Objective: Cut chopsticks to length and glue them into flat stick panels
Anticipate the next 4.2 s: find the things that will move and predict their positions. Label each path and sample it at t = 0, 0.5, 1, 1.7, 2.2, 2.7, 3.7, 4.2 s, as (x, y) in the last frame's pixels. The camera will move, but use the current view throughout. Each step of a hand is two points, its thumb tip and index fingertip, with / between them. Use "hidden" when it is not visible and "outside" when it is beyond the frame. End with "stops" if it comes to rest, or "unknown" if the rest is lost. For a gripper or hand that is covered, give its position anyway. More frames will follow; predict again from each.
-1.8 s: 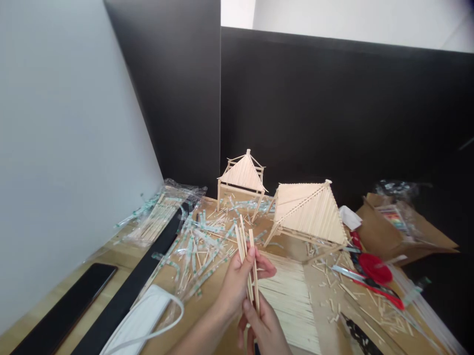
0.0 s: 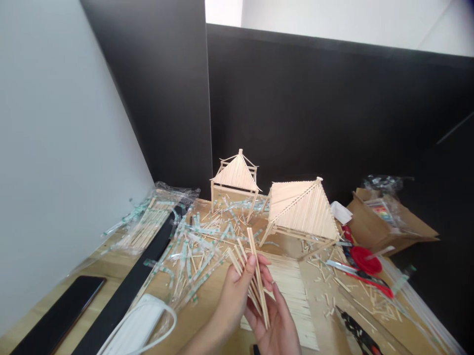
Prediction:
bunch of wooden chopsticks: (252, 278) (248, 276) (254, 277) (272, 282) (262, 272) (259, 277) (261, 300) (262, 310)
black cutting shears: hidden hidden hidden outside outside outside (334, 336) (339, 353)
left hand: (256, 254)/(266, 264) (257, 255)/(262, 271) (268, 268)/(278, 276) (282, 289)/(284, 297) (270, 275)/(260, 278) (270, 280)/(262, 283) (276, 310)/(266, 304) (278, 322)/(267, 318)
right hand: (272, 282)/(252, 279) (247, 308)/(241, 309) unknown

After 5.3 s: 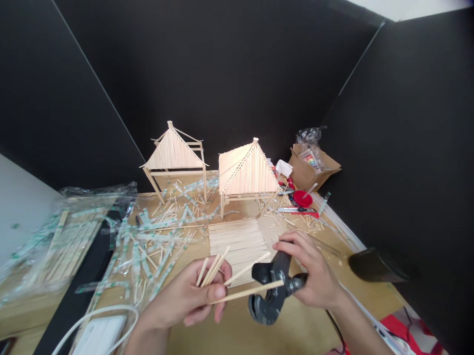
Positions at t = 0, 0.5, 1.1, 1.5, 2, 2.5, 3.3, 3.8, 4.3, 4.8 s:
bunch of wooden chopsticks: (216, 282) (215, 278) (218, 288) (217, 289) (217, 296) (218, 294) (222, 284) (231, 272) (235, 275) (236, 276)
black cutting shears: (273, 289) (270, 281) (274, 304) (273, 310) (272, 312) (272, 308) (272, 294) (278, 263) stops
left hand: (229, 289)/(226, 285) (228, 284)/(228, 288) (229, 300)/(230, 301) (227, 304)/(229, 305) (227, 310)/(231, 305) (229, 309)/(231, 304) (231, 298)/(234, 296) (249, 266)/(248, 265) (253, 266)/(253, 267) (255, 267)/(252, 268)
right hand: (283, 272)/(274, 250) (280, 272)/(273, 247) (282, 280)/(274, 255) (281, 276)/(274, 257) (282, 271)/(274, 259) (280, 272)/(272, 262) (281, 267)/(275, 261) (280, 269)/(280, 259) (282, 273)/(282, 268) (282, 272)/(282, 269)

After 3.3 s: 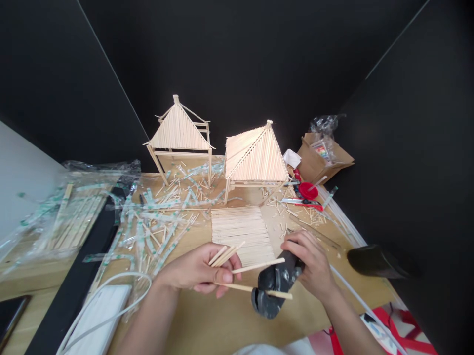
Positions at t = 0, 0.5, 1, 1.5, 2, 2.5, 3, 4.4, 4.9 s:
bunch of wooden chopsticks: (225, 267) (233, 256) (236, 258) (237, 259) (237, 260) (238, 257) (237, 274) (238, 240) (231, 250)
black cutting shears: (277, 281) (281, 251) (283, 253) (282, 252) (282, 252) (287, 264) (290, 293) (294, 246) (285, 258)
left hand: (235, 281)/(236, 279) (251, 252)/(249, 251) (255, 252)/(254, 253) (256, 253)/(253, 254) (256, 253)/(253, 253) (255, 261)/(253, 260) (250, 286)/(249, 283) (234, 247)/(248, 233) (227, 245)/(246, 236)
right hand: (285, 256)/(279, 249) (281, 257)/(281, 247) (282, 261)/(282, 255) (282, 259)/(281, 256) (281, 259)/(280, 256) (289, 261)/(287, 251) (296, 265)/(290, 256) (286, 254)/(287, 244) (280, 269)/(288, 249)

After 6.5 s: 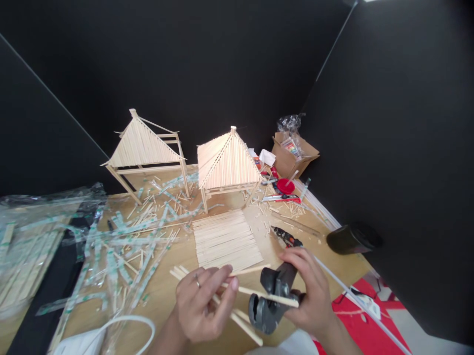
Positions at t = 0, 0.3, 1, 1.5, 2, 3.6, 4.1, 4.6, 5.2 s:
bunch of wooden chopsticks: (221, 296) (221, 294) (228, 261) (229, 266) (220, 258) (194, 268) (191, 260) (191, 264) (194, 268)
black cutting shears: (276, 298) (276, 298) (273, 251) (269, 250) (273, 245) (288, 213) stops
black hot glue gun: (290, 240) (290, 240) (290, 240) (290, 240) (290, 240) (290, 240) (290, 240) (270, 258) (288, 230)
left hand: (234, 280)/(236, 272) (233, 278)/(236, 271) (229, 258)/(245, 251) (237, 264)/(251, 254) (229, 236)/(235, 240) (203, 248)/(204, 244) (201, 241)/(203, 237) (201, 246)/(204, 239) (202, 249)/(204, 242)
right hand: (271, 295)/(280, 259) (271, 294)/(280, 257) (271, 263)/(275, 250) (271, 260)/(272, 260) (270, 255)/(273, 249) (283, 217)/(292, 211) unknown

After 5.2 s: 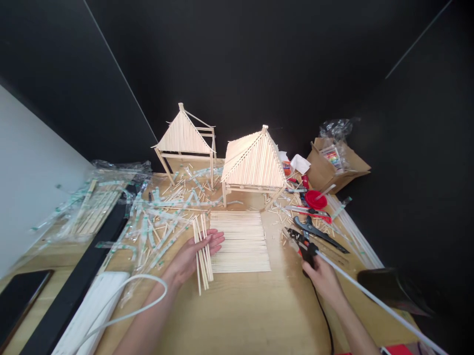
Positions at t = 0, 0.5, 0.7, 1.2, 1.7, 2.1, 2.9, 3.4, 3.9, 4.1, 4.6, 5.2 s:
bunch of wooden chopsticks: (202, 252) (203, 257) (203, 257) (200, 252) (201, 229) (202, 229) hidden hidden (206, 225) (206, 224) (196, 228) (203, 240)
single wooden chopstick: hidden hidden hidden hidden (216, 242) (215, 241) (215, 243) (215, 242) (215, 242) (215, 242) (253, 236) (266, 232)
left hand: (213, 238)/(216, 232) (212, 240)/(216, 235) (213, 242)/(218, 237) (214, 235)/(216, 231) (212, 225)/(210, 223) (214, 226)/(211, 224) unknown
right hand: (305, 261)/(299, 255) (304, 267)/(317, 258) (283, 295)/(285, 301) (207, 254)/(206, 262) (214, 247)/(214, 257) (211, 247)/(215, 255) (211, 250)/(215, 254) (212, 249)/(216, 251) (212, 250)/(216, 252) (211, 250)/(216, 252) (251, 243)/(251, 247) (265, 244)/(265, 247)

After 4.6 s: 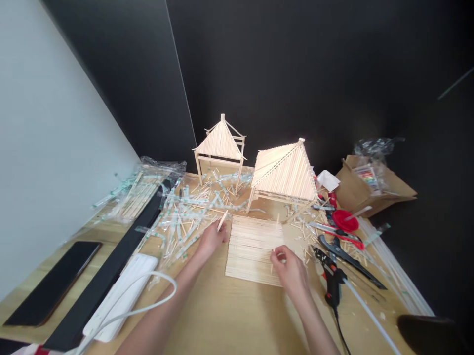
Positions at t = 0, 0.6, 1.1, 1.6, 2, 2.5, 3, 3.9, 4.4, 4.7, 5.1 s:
bunch of wooden chopsticks: (218, 229) (225, 242) (198, 254) (213, 239) (213, 241) (215, 239) (216, 240) (210, 254) (219, 257) (207, 264) (203, 264)
single wooden chopstick: (275, 247) (289, 245) (278, 258) (253, 241) (253, 240) (255, 239) (262, 240) (263, 273) hidden hidden hidden
left hand: (229, 229)/(227, 226) (236, 242)/(233, 239) (214, 253)/(213, 253) (227, 237)/(228, 239) (228, 237)/(228, 239) (229, 236)/(229, 239) (229, 236)/(230, 238) (227, 240)/(229, 249) (236, 259)/(238, 263) (223, 265)/(228, 278) (216, 270)/(225, 283)
right hand: (273, 253)/(272, 257) (287, 258)/(287, 261) (279, 274)/(280, 279) (269, 247)/(264, 249) (270, 246)/(266, 248) (273, 241)/(267, 243) (281, 244)/(275, 243) (261, 271)/(259, 276) (233, 243)/(228, 227) (205, 263)/(204, 257) (195, 270)/(199, 271)

